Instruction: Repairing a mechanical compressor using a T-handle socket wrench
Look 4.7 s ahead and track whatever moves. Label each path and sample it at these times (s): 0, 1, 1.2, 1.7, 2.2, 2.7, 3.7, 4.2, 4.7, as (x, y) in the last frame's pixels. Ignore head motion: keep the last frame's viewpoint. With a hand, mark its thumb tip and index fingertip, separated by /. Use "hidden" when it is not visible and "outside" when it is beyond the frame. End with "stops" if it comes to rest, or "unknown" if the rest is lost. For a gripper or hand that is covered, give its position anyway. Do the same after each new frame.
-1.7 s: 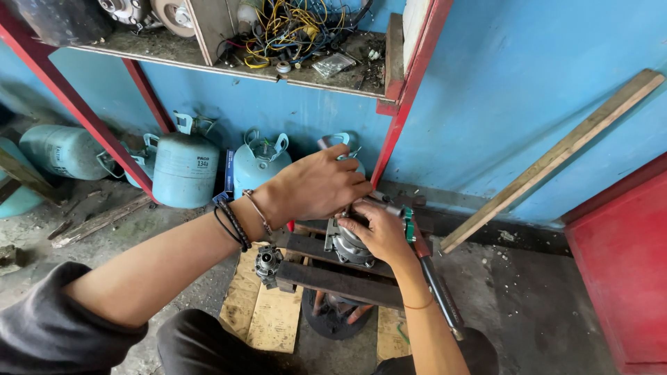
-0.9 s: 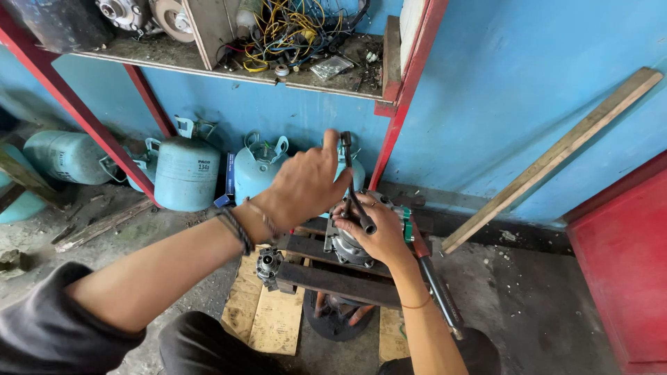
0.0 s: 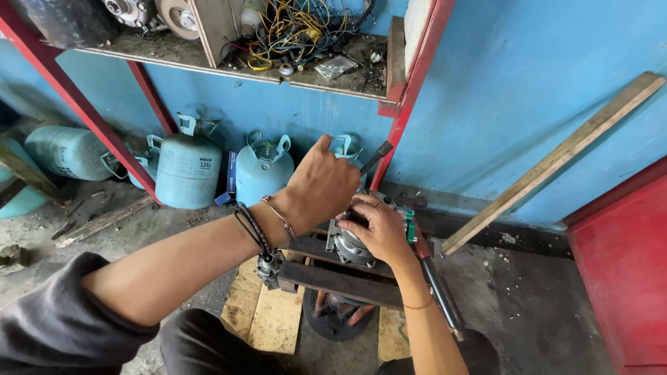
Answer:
Y-shaped metal socket wrench: (360, 175) (346, 175) (341, 177) (347, 177) (354, 181) (369, 185) (351, 197) (360, 205) (349, 192)
left hand: (348, 183)/(336, 190) (345, 182)/(332, 176) (341, 173)/(327, 168) (344, 179)/(333, 174) (351, 190)/(336, 183) (359, 186)/(369, 162) (358, 186)/(340, 192) (357, 197)/(350, 193) (365, 181)/(353, 203)

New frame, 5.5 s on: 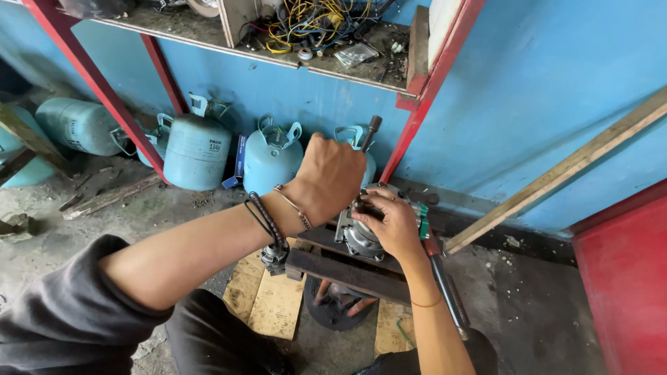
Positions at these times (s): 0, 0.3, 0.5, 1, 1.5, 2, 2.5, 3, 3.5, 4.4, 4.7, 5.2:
Y-shaped metal socket wrench: (361, 156) (329, 166) (300, 176) (229, 238) (229, 259) (231, 253) (231, 248) (232, 247) (274, 179) (371, 171) (365, 173) (371, 160)
small metal bolt: hidden hidden (355, 195) (337, 189) (320, 174) hidden hidden hidden hidden hidden hidden hidden
left hand: (349, 169)/(345, 178) (326, 166)/(310, 175) (300, 168)/(288, 179) (220, 230)/(238, 247) (222, 255)/(239, 267) (224, 249)/(241, 264) (223, 244)/(239, 259) (224, 243)/(241, 256) (280, 179)/(278, 196) (377, 170)/(371, 161) (372, 170)/(363, 166) (368, 161)/(361, 170)
right hand: (352, 218)/(358, 201) (352, 209)/(358, 200) (353, 193)/(352, 184) (331, 196)/(325, 191) (331, 171)/(333, 169) (328, 168)/(326, 169) (329, 175)/(328, 177) (332, 182)/(332, 175) (337, 173)/(327, 166) (350, 191)/(356, 185) (348, 191)/(357, 192) (361, 195)/(362, 198)

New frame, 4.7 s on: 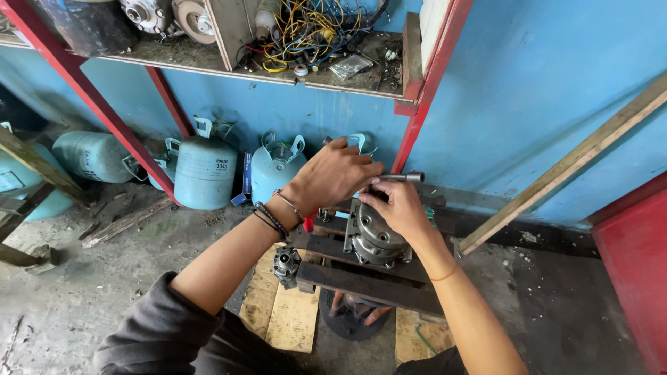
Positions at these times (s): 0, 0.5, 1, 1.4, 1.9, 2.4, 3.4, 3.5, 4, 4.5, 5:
Y-shaped metal socket wrench: (372, 179) (377, 166) (374, 174) (384, 171) (375, 173) (381, 163) (368, 175) (367, 170) (377, 177) (372, 176) (380, 178)
left hand: (379, 176)/(370, 173) (373, 167)/(367, 176) (358, 177)/(388, 164) (381, 170)/(363, 170) (378, 154)/(354, 161) (383, 167)/(362, 163) (381, 161)/(355, 169) (381, 155)/(365, 180) (387, 175)/(372, 166) (385, 160)/(357, 171) (385, 184)/(378, 170)

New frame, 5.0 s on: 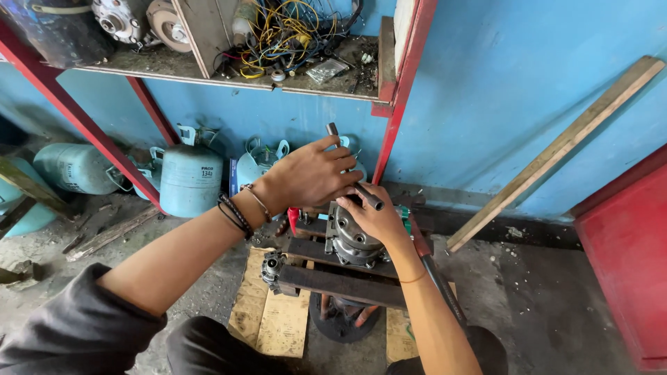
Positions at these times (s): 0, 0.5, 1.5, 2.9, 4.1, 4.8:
left hand: (354, 187)/(348, 173) (355, 169)/(338, 162) (362, 179)/(343, 168) (342, 173)/(344, 151) (343, 167)/(325, 167) (345, 176)/(329, 166)

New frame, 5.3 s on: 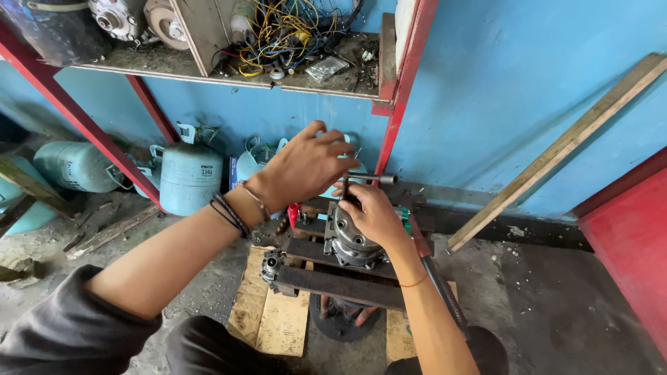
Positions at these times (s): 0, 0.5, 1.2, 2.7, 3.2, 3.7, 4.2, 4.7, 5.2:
left hand: (346, 167)/(351, 160) (339, 177)/(349, 160) (345, 169)/(343, 152) (356, 179)/(355, 169) (343, 170)/(329, 167) (340, 172)/(343, 170) (346, 169)/(324, 135) (347, 176)/(345, 174) (333, 148)/(323, 105)

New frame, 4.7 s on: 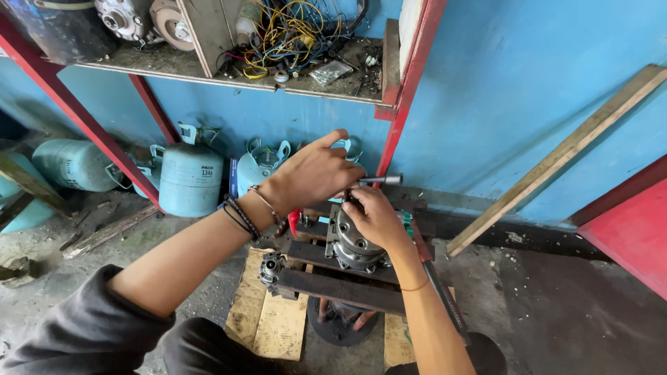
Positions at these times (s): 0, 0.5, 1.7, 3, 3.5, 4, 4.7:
left hand: (349, 178)/(347, 176) (335, 150)/(325, 107) (348, 171)/(365, 165) (345, 169)/(347, 133) (349, 175)/(335, 173) (349, 173)/(338, 174) (351, 166)/(354, 156)

